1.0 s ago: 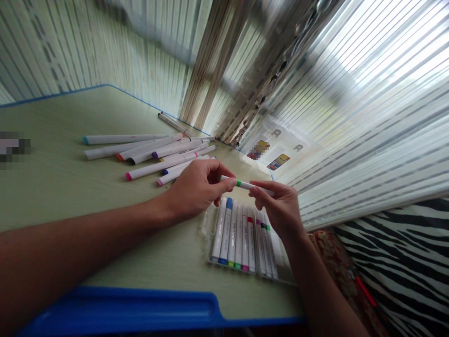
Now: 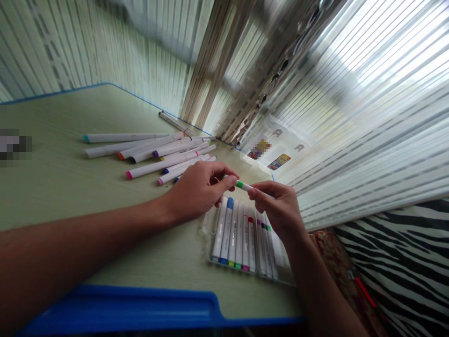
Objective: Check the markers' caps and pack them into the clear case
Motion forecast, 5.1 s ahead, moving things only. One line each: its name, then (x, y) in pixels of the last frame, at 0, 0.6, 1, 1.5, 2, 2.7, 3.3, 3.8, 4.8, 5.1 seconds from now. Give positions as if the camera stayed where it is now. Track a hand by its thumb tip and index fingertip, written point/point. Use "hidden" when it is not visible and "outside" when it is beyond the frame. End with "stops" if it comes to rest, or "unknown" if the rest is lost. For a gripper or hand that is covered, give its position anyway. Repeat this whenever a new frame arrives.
white marker with green band: (248, 188) (246, 177) (250, 175) (252, 175) (249, 178) (250, 187) (251, 191) (248, 185) (247, 176) (250, 175)
left hand: (239, 180)/(239, 184) (229, 167)/(234, 172) (234, 166)/(235, 172) (242, 169)/(240, 169) (240, 176)/(237, 174) (242, 185)/(237, 186) (243, 190)/(239, 190) (238, 176)/(236, 181) (226, 162)/(232, 169) (229, 165)/(236, 169)
right hand: (248, 191)/(249, 190) (269, 181)/(260, 177) (278, 179)/(264, 174) (276, 178)/(264, 173) (273, 178)/(261, 176) (247, 192)/(248, 188) (244, 195)/(247, 195) (257, 184)/(252, 185) (276, 180)/(262, 175) (277, 178)/(264, 174)

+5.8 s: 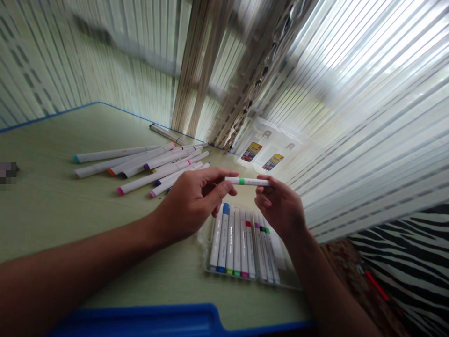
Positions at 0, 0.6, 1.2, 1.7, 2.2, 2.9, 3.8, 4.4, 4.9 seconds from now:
white marker with green band: (249, 182) (243, 190) (244, 199) (237, 190) (230, 182) (233, 186) (250, 210) (241, 175) (251, 194)
left hand: (236, 186)/(240, 179) (232, 187)/(231, 186) (237, 198)/(234, 199) (225, 179)/(227, 183) (214, 161)/(216, 166) (242, 178)/(241, 177) (248, 220)/(265, 208) (230, 171)/(222, 162) (227, 199)/(227, 197)
right hand: (270, 177)/(260, 179) (247, 193)/(246, 189) (236, 203)/(242, 203) (242, 194)/(240, 193) (247, 194)/(237, 187) (233, 209)/(229, 207) (234, 208)/(231, 203) (257, 187)/(253, 181) (261, 202)/(267, 191)

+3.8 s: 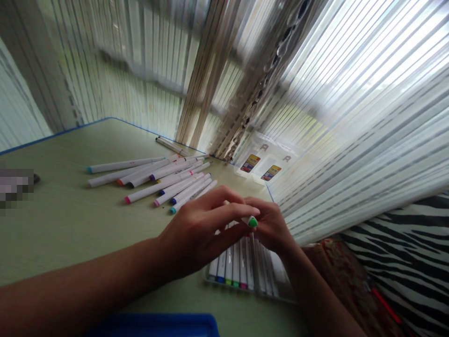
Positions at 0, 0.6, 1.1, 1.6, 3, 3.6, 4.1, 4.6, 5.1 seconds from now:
white marker with green band: (247, 219) (243, 185) (257, 204) (249, 224) (291, 218) (323, 268) (310, 282) (307, 262) (300, 265)
left hand: (245, 228)/(260, 218) (229, 182)/(222, 174) (226, 209)/(226, 206) (232, 217)/(229, 225) (240, 216)/(243, 216) (265, 231)/(274, 231) (277, 235)/(290, 224) (294, 312)/(286, 312) (296, 335)/(291, 324)
right hand: (233, 217)/(230, 212) (254, 197)/(251, 192) (257, 211)/(262, 201) (248, 237)/(253, 226) (308, 232)/(302, 221) (336, 278)/(312, 276) (296, 277)/(273, 243) (294, 261)/(286, 221) (291, 251)/(283, 229)

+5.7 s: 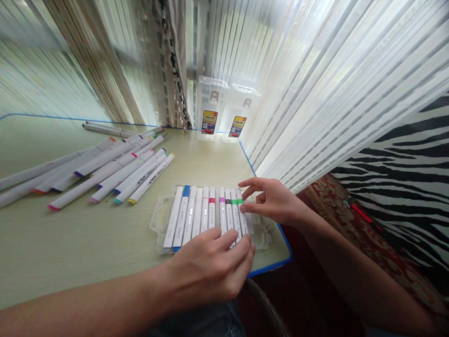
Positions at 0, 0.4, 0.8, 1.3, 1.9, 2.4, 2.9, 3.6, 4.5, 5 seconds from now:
white marker with green band: (242, 217) (241, 215) (241, 215) (237, 210) (235, 216) (233, 222) stops
white marker with thin dark band: (110, 126) (110, 126) (110, 126) (110, 126) (110, 126) (110, 126) (112, 129) (117, 139) (151, 158) (150, 162)
left hand: (245, 259)/(252, 249) (244, 256)/(250, 250) (244, 253)/(250, 245) (241, 246)/(241, 243) (235, 234)/(228, 226) (103, 136)/(105, 124) unknown
right hand: (240, 209)/(237, 189) (240, 213)/(238, 194) (240, 214)/(238, 195) (236, 208)/(234, 189) (226, 182)/(227, 176) (178, 176)/(186, 174) (171, 172)/(177, 172) (140, 174)/(135, 163) (182, 151)/(180, 156) (180, 150)/(180, 156)

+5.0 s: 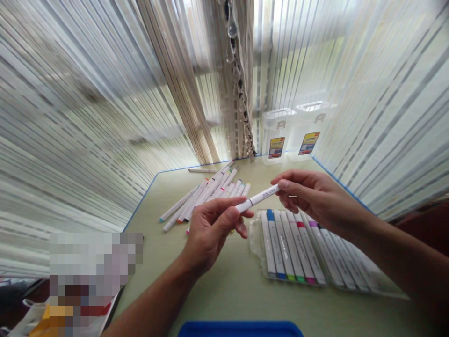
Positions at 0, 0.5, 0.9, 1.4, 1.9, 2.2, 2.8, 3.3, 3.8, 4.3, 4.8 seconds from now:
left hand: (240, 211)/(247, 200) (242, 214)/(247, 201) (245, 218)/(248, 201) (242, 212)/(248, 202) (249, 227)/(249, 206) (249, 227)/(249, 207) (245, 221)/(249, 207) (242, 207)/(246, 201) (247, 216)/(248, 201) (245, 220)/(248, 207) (244, 212)/(249, 206)

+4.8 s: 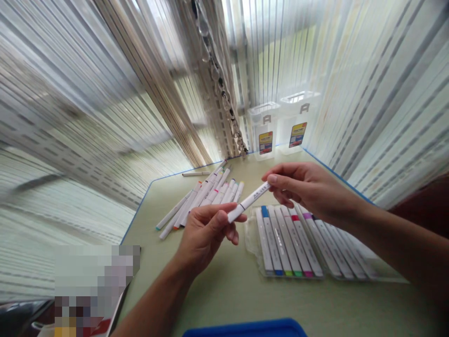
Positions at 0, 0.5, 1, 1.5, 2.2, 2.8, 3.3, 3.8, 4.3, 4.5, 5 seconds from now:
white marker with thin dark band: (249, 201) (248, 197) (248, 196) (244, 201) (256, 207) (262, 218) (259, 220) (255, 215) (242, 208) (238, 205) (238, 204)
left hand: (231, 214)/(237, 207) (234, 214)/(237, 201) (234, 209)/(236, 200) (235, 207)/(234, 207) (247, 217)/(244, 210) (255, 226)/(258, 218) (254, 224)/(258, 218) (250, 218)/(253, 215) (231, 205)/(235, 207) (227, 202)/(230, 204) (222, 200)/(225, 201)
right hand: (264, 178)/(265, 185) (266, 177)/(268, 185) (264, 180)/(267, 185) (262, 188)/(264, 193) (257, 208)/(259, 210) (254, 227)/(259, 224) (254, 227)/(259, 227) (254, 223)/(257, 223) (256, 209)/(250, 208) (259, 205)/(249, 201) (266, 215)/(250, 197)

